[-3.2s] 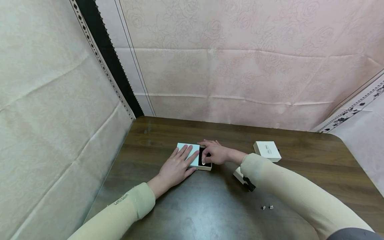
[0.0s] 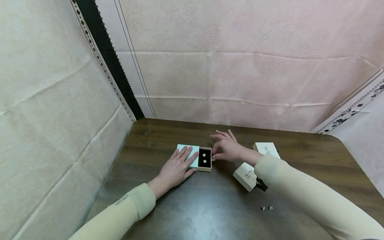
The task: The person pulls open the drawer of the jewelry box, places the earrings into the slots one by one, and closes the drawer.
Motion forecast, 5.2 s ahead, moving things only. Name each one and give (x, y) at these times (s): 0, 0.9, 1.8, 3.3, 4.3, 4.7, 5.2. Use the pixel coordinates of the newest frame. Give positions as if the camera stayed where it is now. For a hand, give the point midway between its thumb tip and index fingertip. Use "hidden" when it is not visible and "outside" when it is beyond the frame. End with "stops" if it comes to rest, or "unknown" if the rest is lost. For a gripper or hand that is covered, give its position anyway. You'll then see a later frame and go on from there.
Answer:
right hand: (213, 157) (212, 160) (207, 160) (201, 160) (216, 157) (225, 158) (237, 165)

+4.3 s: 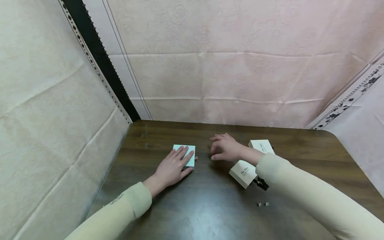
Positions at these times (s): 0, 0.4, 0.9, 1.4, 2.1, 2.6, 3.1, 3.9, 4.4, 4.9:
white jewelry box: (243, 173) (243, 173) (243, 173) (243, 173) (243, 172) (243, 172) (234, 167) (226, 160) stops
left hand: (192, 160) (193, 159) (196, 160) (199, 167) (204, 179) (208, 189) (207, 191) (208, 195) (210, 193) (219, 179)
right hand: (211, 156) (220, 156) (232, 163) (239, 172) (239, 175) (239, 174) (232, 170) (225, 164) (225, 163) (236, 159)

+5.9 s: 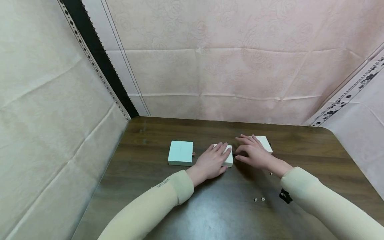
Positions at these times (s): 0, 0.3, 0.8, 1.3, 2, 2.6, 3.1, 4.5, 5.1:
right hand: (235, 156) (233, 156) (233, 157) (234, 156) (240, 157) (244, 157) (245, 157) (253, 190) (254, 198)

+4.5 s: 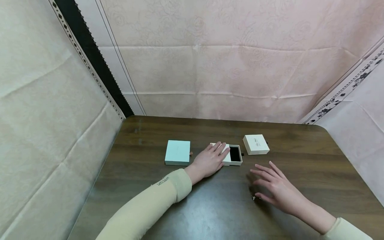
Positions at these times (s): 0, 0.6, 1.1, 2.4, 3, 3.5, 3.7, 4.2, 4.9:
square silver stud earring: (254, 198) (254, 198) (254, 198) (251, 197) (247, 179) (241, 163) (239, 159) (236, 155) (233, 153)
right hand: (251, 189) (252, 197) (253, 199) (251, 197) (246, 178) (242, 163) (240, 159) (236, 155) (234, 153)

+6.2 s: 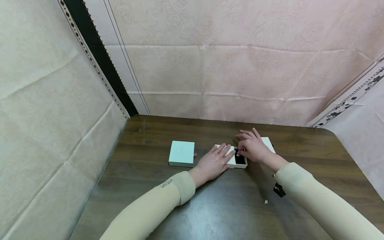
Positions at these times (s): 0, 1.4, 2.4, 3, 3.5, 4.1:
right hand: (239, 153) (259, 177) (263, 197) (262, 201) stops

